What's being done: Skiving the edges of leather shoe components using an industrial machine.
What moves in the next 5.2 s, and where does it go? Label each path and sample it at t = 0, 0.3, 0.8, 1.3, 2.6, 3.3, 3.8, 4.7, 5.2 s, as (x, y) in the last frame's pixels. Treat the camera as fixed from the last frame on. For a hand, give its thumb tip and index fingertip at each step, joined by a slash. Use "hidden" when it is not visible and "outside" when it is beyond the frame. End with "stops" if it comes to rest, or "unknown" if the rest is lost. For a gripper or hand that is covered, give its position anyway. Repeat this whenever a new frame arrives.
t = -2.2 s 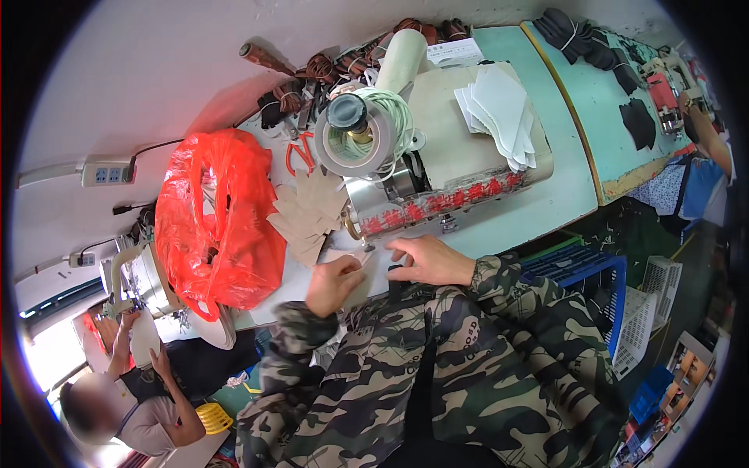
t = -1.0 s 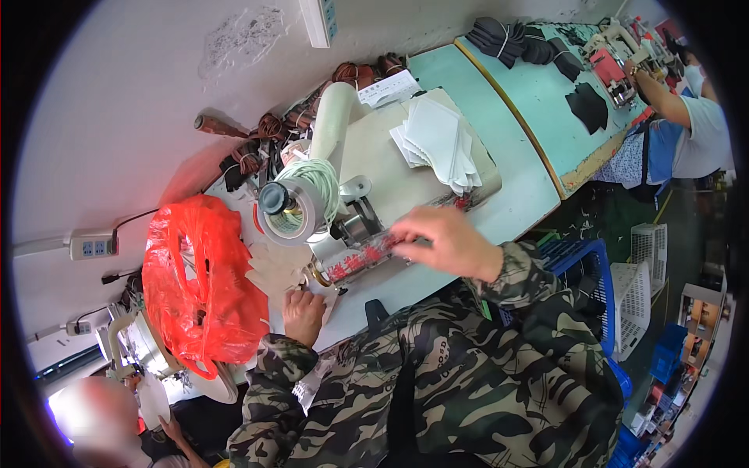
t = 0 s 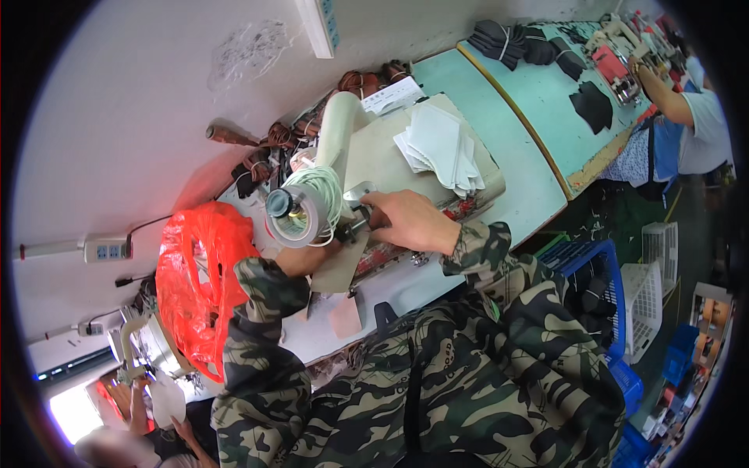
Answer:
beige leather piece: (341, 262) (384, 240) (437, 142) (437, 142) (437, 142) hidden hidden hidden hidden
beige leather piece: hidden hidden (358, 310) (363, 317) (331, 280) (440, 134) stops
beige leather piece: hidden hidden hidden hidden (348, 316) (348, 316) (359, 316) (372, 274) (328, 278)
left hand: (342, 242)/(346, 221) (335, 237)/(333, 242) (354, 309)/(343, 303) (369, 323)/(356, 318) (335, 261)/(334, 268) (345, 298)/(326, 301) (352, 313)/(340, 314) (357, 279)/(357, 264) (335, 261)/(331, 273)
right hand: (381, 233)/(372, 199) (393, 210)/(385, 190) (406, 251)/(406, 232) (387, 301)/(384, 288) (371, 269)/(372, 260) (449, 186)/(447, 170) (375, 314)/(374, 299) (371, 293)/(359, 295) (372, 273)/(380, 268)

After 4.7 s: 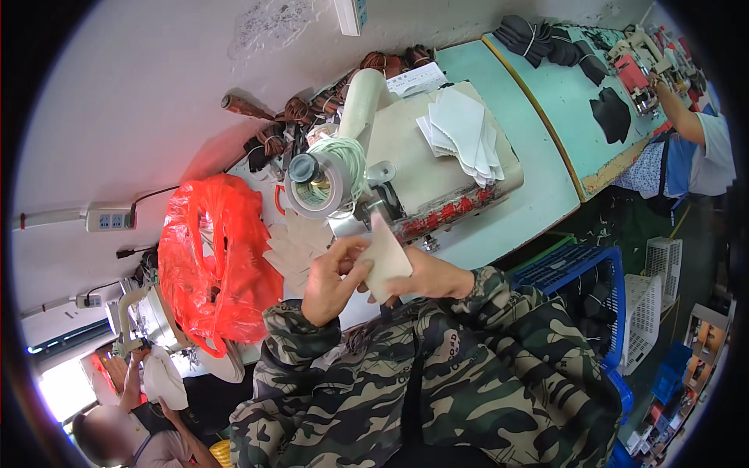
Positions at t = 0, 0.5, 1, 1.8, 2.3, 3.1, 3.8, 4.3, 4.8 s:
stack of pale leather pieces: (462, 133) (462, 133) (462, 133) (496, 134) (451, 161) (484, 149) (545, 181) stops
stack of tan leather pieces: (296, 247) (296, 247) (296, 247) (296, 247) (296, 247) (296, 247) (260, 260) (248, 307) (215, 324)
beige leather piece: (385, 257) (337, 260) (380, 237) (514, 118) hidden hidden hidden hidden hidden
left hand: (366, 262)/(368, 247) (344, 243)/(339, 255) (355, 217)/(354, 218) (484, 156)/(464, 123) (424, 147)/(424, 131) (461, 152)/(447, 132) (306, 257)/(291, 264) (321, 268)/(319, 254) (269, 286)/(267, 271)
right hand: (381, 278)/(368, 279) (382, 258)/(390, 252) (400, 214)/(398, 191) (495, 128)/(495, 117) (463, 162)/(460, 140) (496, 153)/(503, 123) (307, 272)/(302, 244) (332, 287)/(329, 271) (314, 281)/(315, 266)

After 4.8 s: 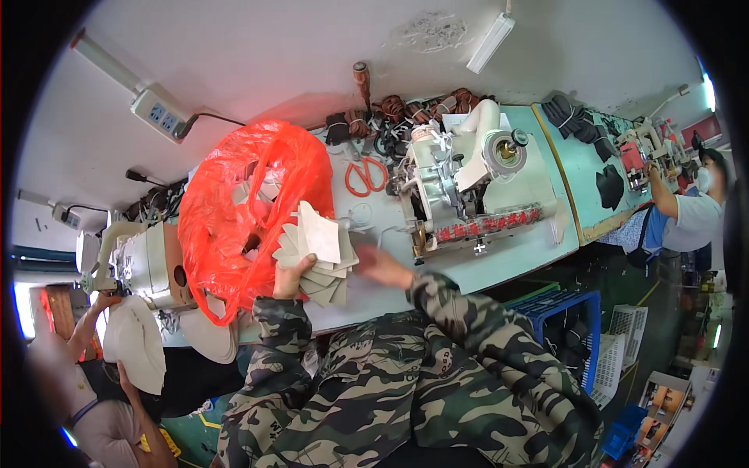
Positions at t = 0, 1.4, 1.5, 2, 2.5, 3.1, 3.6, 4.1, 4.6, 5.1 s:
stack of tan leather pieces: (316, 255) (389, 290) (388, 289) (430, 287) (537, 176) (531, 175) (540, 188) (487, 263) (435, 279) (451, 278)
left hand: (314, 259)/(311, 245) (377, 298)/(384, 268) (368, 293)/(378, 266) (409, 295)/(403, 271) (503, 203)/(506, 155) (492, 202)/(480, 156) (507, 210)/(499, 161) (452, 275)/(445, 269) (408, 295)/(399, 275) (425, 288)/(418, 279)
right hand: (357, 266)/(356, 254) (399, 304)/(398, 272) (397, 307)/(400, 268) (423, 303)/(428, 269) (519, 195)/(522, 168) (515, 193)/(517, 156) (517, 210)/(520, 178) (469, 280)/(467, 261) (451, 282)/(445, 272) (453, 285)/(450, 266)

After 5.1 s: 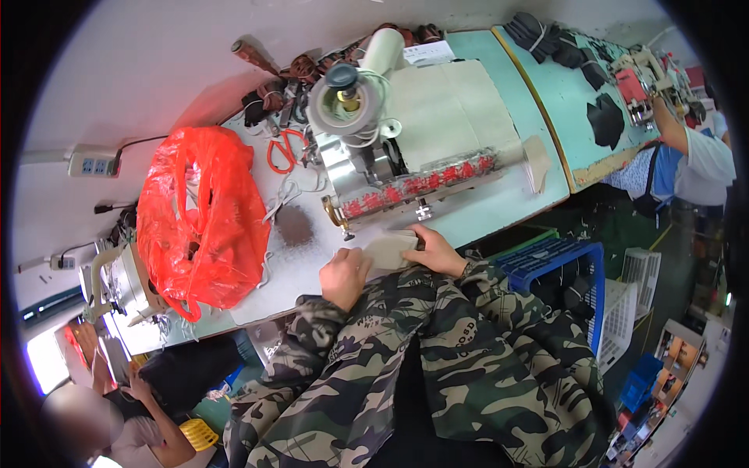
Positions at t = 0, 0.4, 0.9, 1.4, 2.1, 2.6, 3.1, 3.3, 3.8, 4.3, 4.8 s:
stack of tan leather pieces: (389, 253) (396, 249) (410, 234) stops
beige leather piece: hidden (392, 246) (359, 228) (443, 123) (450, 129) hidden hidden hidden hidden hidden hidden
beige leather piece: hidden hidden hidden hidden (351, 210) (444, 122) (451, 129) (451, 129) hidden hidden hidden
beige leather piece: hidden hidden hidden hidden hidden hidden (368, 214) (369, 194) (452, 124) (452, 124) hidden
beige leather piece: hidden hidden hidden hidden hidden hidden hidden hidden hidden (353, 216) (442, 120)
left hand: (369, 262)/(360, 252) (372, 255)/(368, 250) (347, 208)/(344, 216) (364, 228)/(361, 223) (338, 191)/(333, 202) (373, 249)/(372, 243) (345, 208)/(335, 213) (344, 183)/(343, 184) (375, 252)/(368, 252) (339, 191)/(336, 199) (374, 249)/(371, 245)
right hand: (403, 254)/(400, 232) (404, 252)/(406, 231) (381, 235)/(394, 232) (438, 156)/(435, 141) (389, 213)/(394, 207) (449, 153)/(446, 144) (383, 229)/(387, 227) (395, 188)/(398, 176) (433, 182)/(433, 165) (382, 220)/(393, 213) (448, 155)/(450, 137)

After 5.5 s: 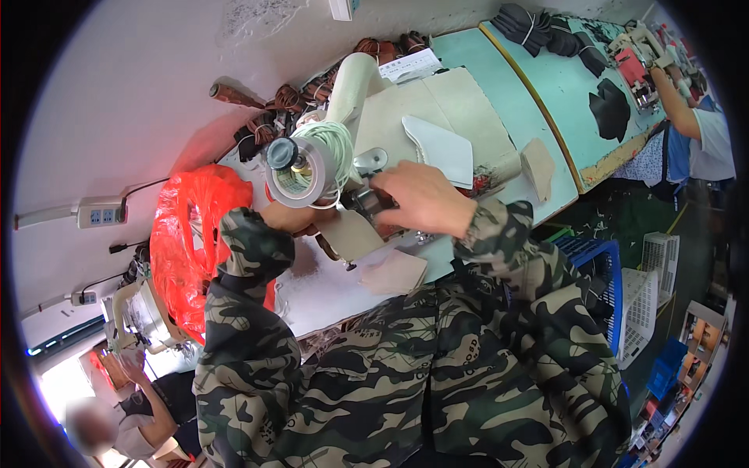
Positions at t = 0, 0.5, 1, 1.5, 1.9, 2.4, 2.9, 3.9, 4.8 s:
beige leather piece: (350, 235) (391, 215) (445, 145) (445, 145) hidden hidden hidden hidden hidden
beige leather piece: hidden hidden (394, 266) (380, 211) (444, 144) (444, 144) (444, 144) hidden hidden
beige leather piece: hidden hidden hidden hidden hidden (350, 238) (403, 204) (447, 145) hidden
beige leather piece: hidden hidden hidden hidden hidden hidden hidden (363, 246) (425, 157)
left hand: (328, 216)/(325, 225) (360, 235)/(350, 236) (384, 276)/(379, 271) (340, 222)/(338, 221) (379, 276)/(374, 272) (334, 212)/(331, 220) (377, 268)/(373, 269) (338, 234)/(341, 247) (385, 277)/(376, 272)
right hand: (378, 213)/(383, 194) (411, 209)/(402, 195) (411, 274)/(415, 263) (392, 216)/(387, 200) (418, 237)/(415, 214) (384, 222)/(389, 206) (441, 196)/(433, 188) (382, 245)/(382, 232) (441, 187)/(440, 144)

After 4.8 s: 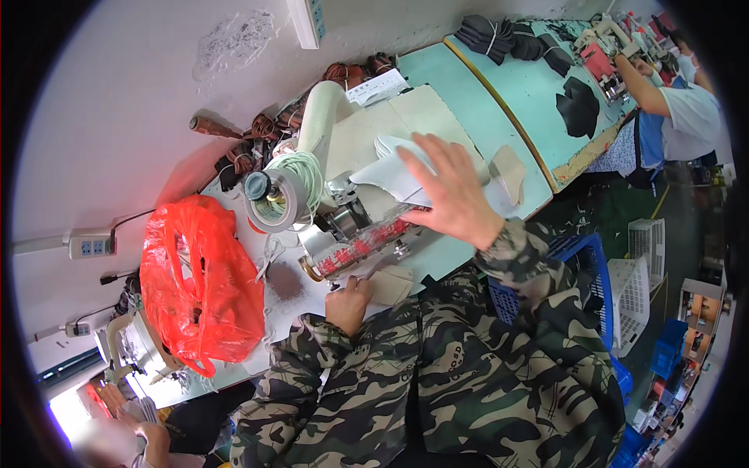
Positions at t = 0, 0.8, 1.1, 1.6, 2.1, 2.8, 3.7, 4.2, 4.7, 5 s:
beige leather piece: hidden (348, 248) (391, 152) (420, 153) (404, 149) (417, 155) hidden hidden hidden hidden
beige leather piece: hidden hidden hidden hidden hidden (331, 259) (411, 157) stops
beige leather piece: hidden hidden hidden hidden hidden hidden (381, 293) (361, 284) (324, 268) (356, 224)
left hand: (369, 294)/(360, 290) (325, 234)/(325, 229) (366, 281)/(354, 281) (371, 290)/(363, 279) (373, 297)/(368, 284) (321, 235)/(319, 235) (370, 296)/(369, 280) (341, 275)/(342, 278) (313, 246)/(310, 256) (324, 244)/(322, 249)
right hand: (413, 203)/(409, 162) (361, 227)/(362, 214) (403, 203)/(398, 184) (267, 214)/(250, 181) (394, 190)/(399, 134) (365, 241)/(363, 225) (396, 296)/(389, 279) (376, 276)/(375, 270) (364, 248)/(364, 238) (370, 212)/(366, 199)

